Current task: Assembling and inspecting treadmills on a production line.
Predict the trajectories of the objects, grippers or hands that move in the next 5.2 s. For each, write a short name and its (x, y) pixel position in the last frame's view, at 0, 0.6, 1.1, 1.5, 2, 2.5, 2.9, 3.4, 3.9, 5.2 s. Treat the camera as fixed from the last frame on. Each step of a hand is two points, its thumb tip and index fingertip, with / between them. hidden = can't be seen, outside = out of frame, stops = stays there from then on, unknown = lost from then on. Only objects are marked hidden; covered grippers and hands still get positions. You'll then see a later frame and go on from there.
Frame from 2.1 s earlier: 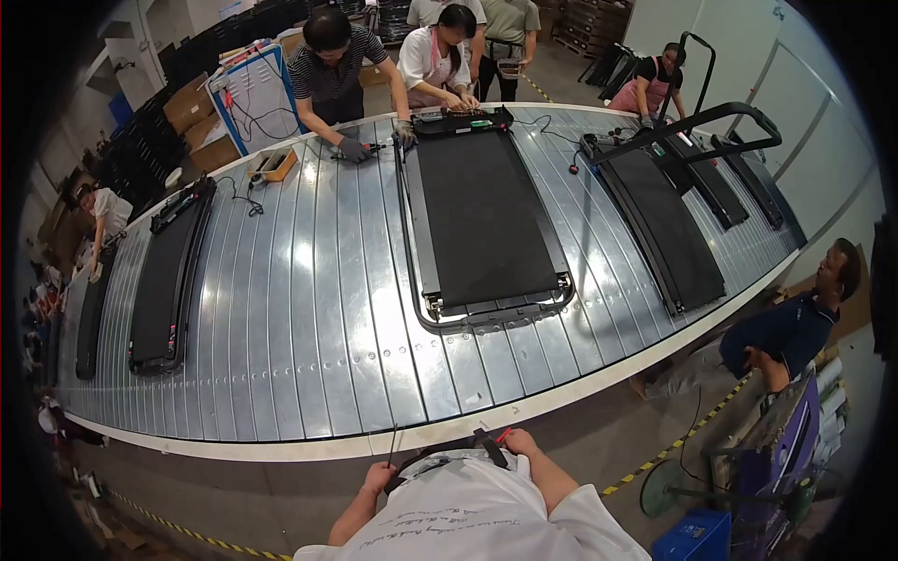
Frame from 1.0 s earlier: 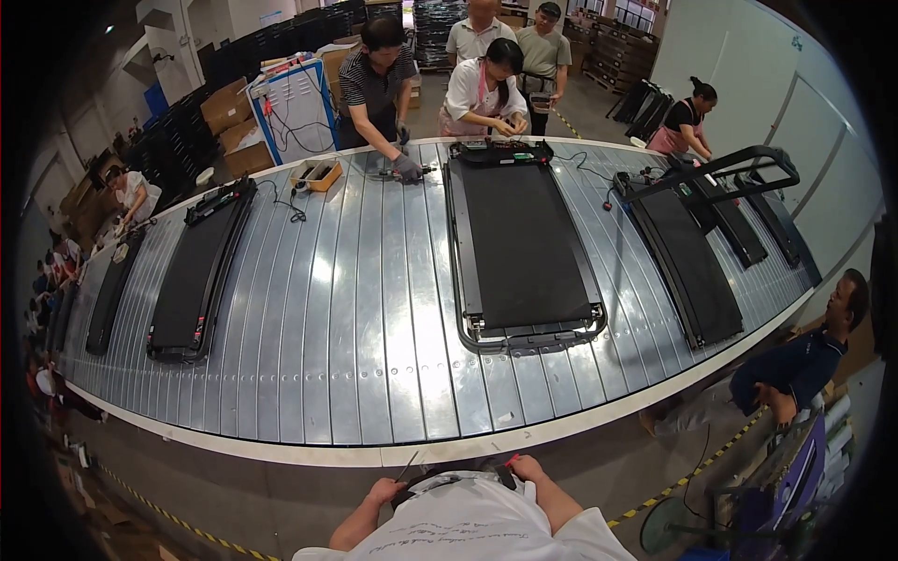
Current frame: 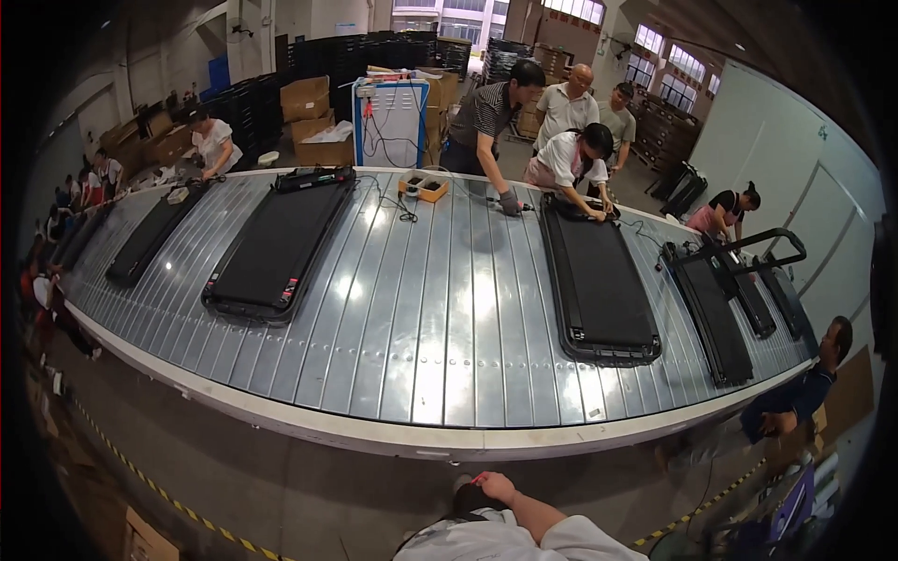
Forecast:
thin metal screwdriver: hidden hidden (233, 409) (251, 381) (280, 350) (308, 321) (314, 324) (313, 337) (322, 340) (307, 393)
red safety key with cord: (477, 481) (313, 428) (303, 385) (303, 390) (315, 421) (322, 440) (321, 455) (308, 463) (320, 476) (365, 501)
left hand: (359, 542)/(359, 546) (291, 501)/(284, 498) (234, 424)/(240, 427) (244, 401)/(251, 396) (279, 351)/(288, 342) (293, 335)/(302, 327) (298, 335)/(308, 332) (302, 342)/(314, 336) (311, 344)/(323, 331) (304, 418)/(314, 412)
right hand: (478, 481)/(477, 482) (311, 426)/(311, 434) (302, 385)/(300, 390) (305, 392)/(299, 395) (318, 426)/(316, 431) (325, 447)/(324, 451) (324, 458)/(323, 462) (307, 458)/(306, 460) (318, 475)/(318, 477) (352, 481)/(359, 487)

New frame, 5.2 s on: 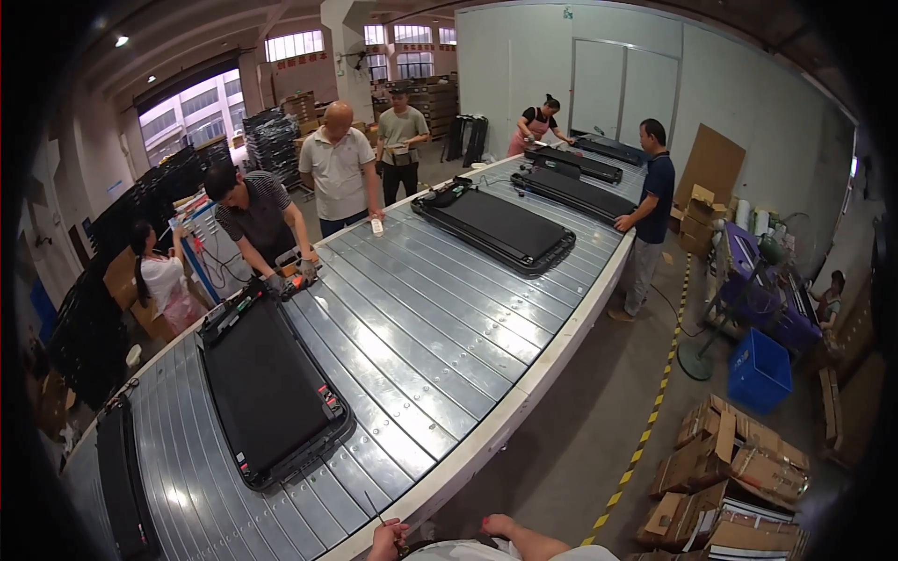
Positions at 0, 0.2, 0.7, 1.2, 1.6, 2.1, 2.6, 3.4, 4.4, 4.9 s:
thin metal screwdriver: (376, 512) (378, 517) (379, 510) (393, 500) (362, 526) (375, 533) (368, 550) outside (345, 540) (339, 499)
red safety key with cord: (504, 530) (508, 528) (513, 496) (497, 501) (484, 505) (483, 506) (483, 507) (469, 513) (500, 518) (500, 519)
left hand: (399, 530)/(397, 519) (400, 525)/(403, 520) (408, 516)/(413, 510) (425, 515)/(421, 507) (395, 537)/(390, 534) (386, 542)/(380, 541) (394, 559)/(392, 559) outside (354, 556)/(349, 552) (336, 512)/(338, 504)
right hand: (479, 530)/(486, 529) (507, 524)/(512, 528) (512, 497)/(518, 502) (497, 477)/(499, 481) (480, 503)/(478, 504) (472, 501)/(470, 505) (478, 504)/(480, 506) (469, 512)/(473, 516) (501, 513)/(500, 518) (497, 523)/(496, 527)

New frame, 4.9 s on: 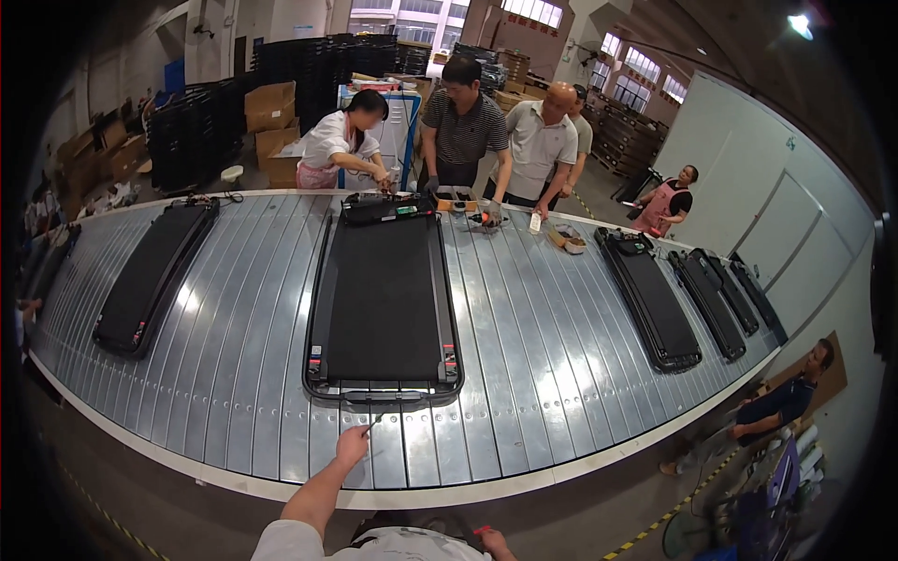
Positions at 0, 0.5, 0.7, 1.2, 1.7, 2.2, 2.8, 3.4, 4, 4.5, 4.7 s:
thin metal screwdriver: (372, 426) (393, 402) (390, 394) (401, 396) (398, 384) (378, 436) (339, 537) (363, 510) (355, 515) (349, 511) (346, 510)
red safety key with cord: (483, 530) (486, 543) (472, 539) (457, 546) (451, 546) (470, 539) (495, 525) (481, 518) (470, 517) (463, 519) (460, 517)
left hand: (361, 435)/(367, 429) (378, 417)/(385, 402) (379, 410)/(385, 397) (388, 406)/(393, 397) (379, 401)/(387, 393) (364, 446)/(371, 433) (347, 555)/(352, 553) (363, 528)/(364, 521) (354, 532)/(359, 528) (349, 529)/(350, 527) (344, 528)/(344, 527)
right hand: (479, 532)/(474, 534) (482, 540)/(480, 542) (470, 537)/(468, 540) (457, 542)/(452, 545) (448, 542)/(443, 545) (468, 538)/(464, 542) (494, 525)/(486, 527) (479, 517)/(478, 524) (466, 521)/(465, 521) (462, 520)/(460, 523) (457, 519)/(455, 524)

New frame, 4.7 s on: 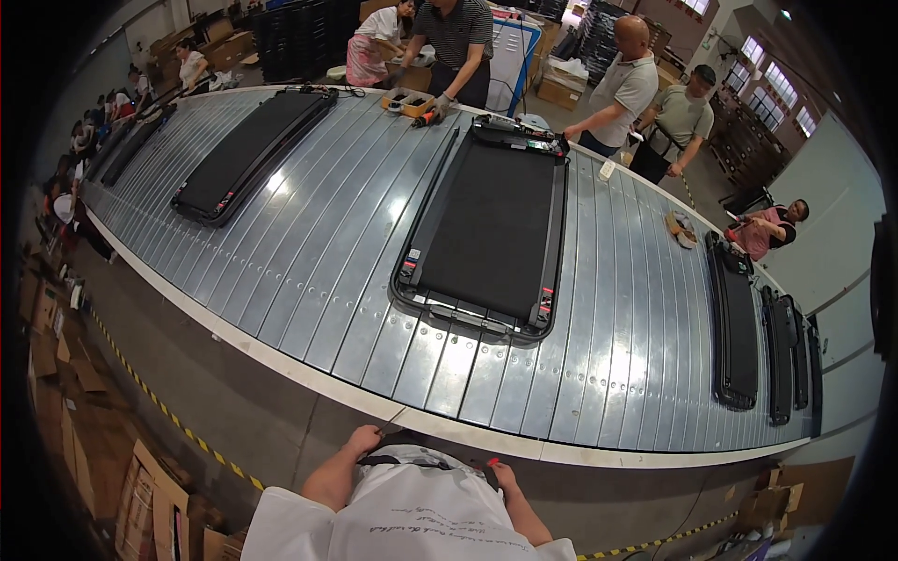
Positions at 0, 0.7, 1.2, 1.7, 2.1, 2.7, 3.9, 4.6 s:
thin metal screwdriver: (390, 419) (417, 433) (408, 418) (397, 388) (397, 389) (500, 482) (474, 475) (445, 473)
red safety key with cord: (492, 463) (512, 473) (501, 467) (483, 444) (478, 440) (574, 505) (565, 502) (538, 505)
left hand: (381, 435)/(380, 434) (405, 445)/(403, 445) (399, 429)/(397, 429) (389, 396)/(385, 401) (388, 398)/(382, 406) (494, 493)/(480, 497) (468, 490)/(458, 490) (438, 485)/(427, 486)
right hand: (489, 464)/(485, 467) (508, 473)/(504, 475) (498, 467)/(497, 469) (480, 445)/(477, 448) (476, 441)/(472, 444) (571, 506)/(567, 509) (562, 502)/(557, 505) (533, 506)/(529, 505)

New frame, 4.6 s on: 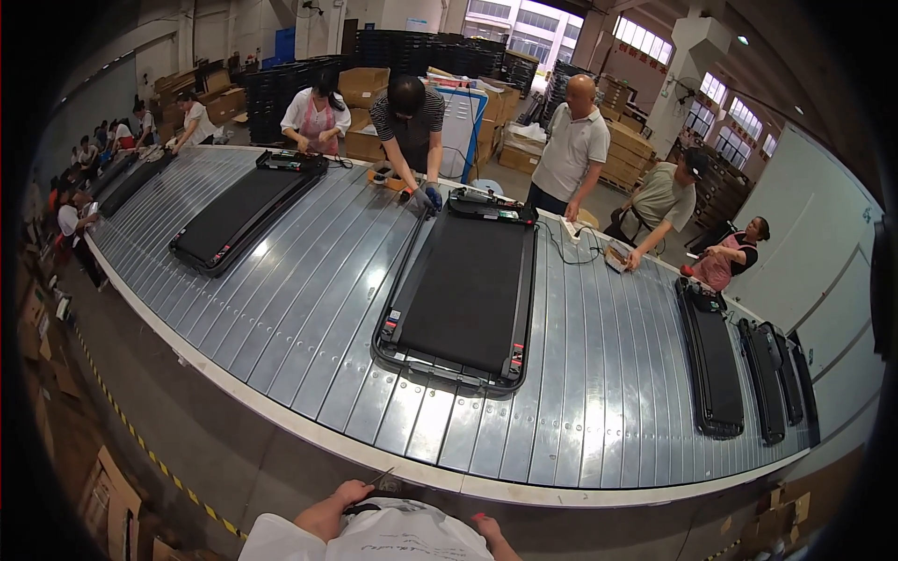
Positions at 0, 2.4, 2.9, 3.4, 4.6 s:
thin metal screwdriver: (382, 478) hidden hidden hidden (336, 409)
red safety key with cord: (478, 518) (414, 494) (419, 501) (453, 536) (395, 451)
right hand: (472, 517)/(470, 518) (406, 493)/(407, 496) (416, 500)/(414, 503) (451, 531)/(447, 538) (395, 451)/(390, 453)

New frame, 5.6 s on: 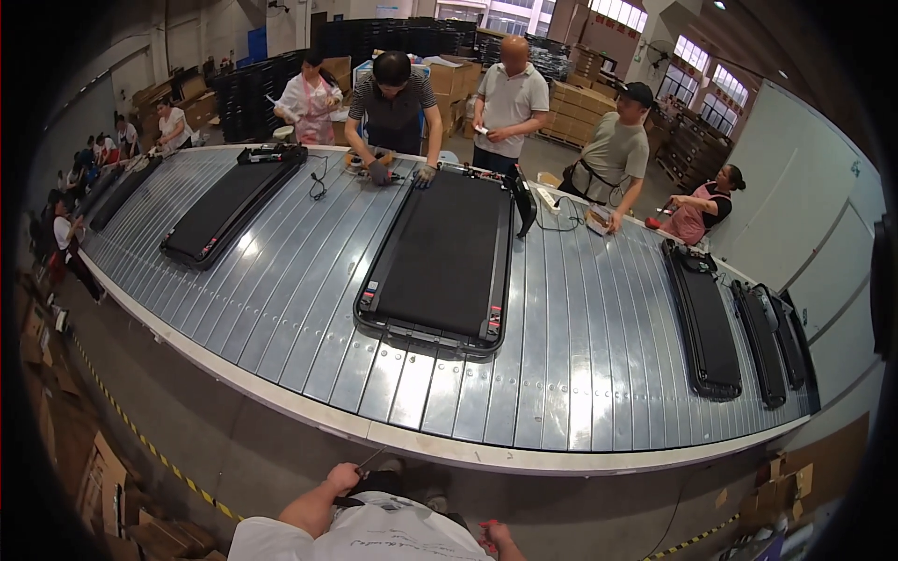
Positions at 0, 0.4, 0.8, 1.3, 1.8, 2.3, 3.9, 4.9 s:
thin metal screwdriver: (368, 461) (365, 457) (347, 431) (319, 394) (324, 404) (317, 395) (357, 277) (472, 460)
red safety key with cord: (487, 525) (472, 505) (433, 473) (407, 471) (385, 459) (381, 455) (324, 421) (535, 497)
black folded treadmill: (443, 257) (443, 257) (443, 257) (443, 257) (443, 257) (443, 257) (390, 211) (529, 372)
left hand: (360, 476)/(362, 473) (354, 469)/(358, 466) (331, 442)/(336, 440) (305, 407)/(311, 408) (307, 411)/(312, 413) (297, 404)/(301, 406) (342, 280)/(344, 280) (446, 472)/(450, 466)
right hand: (486, 524)/(479, 525) (467, 504)/(467, 506) (426, 471)/(426, 474) (399, 469)/(401, 471) (378, 455)/(379, 461) (376, 450)/(375, 455) (328, 419)/(334, 419) (535, 501)/(531, 497)

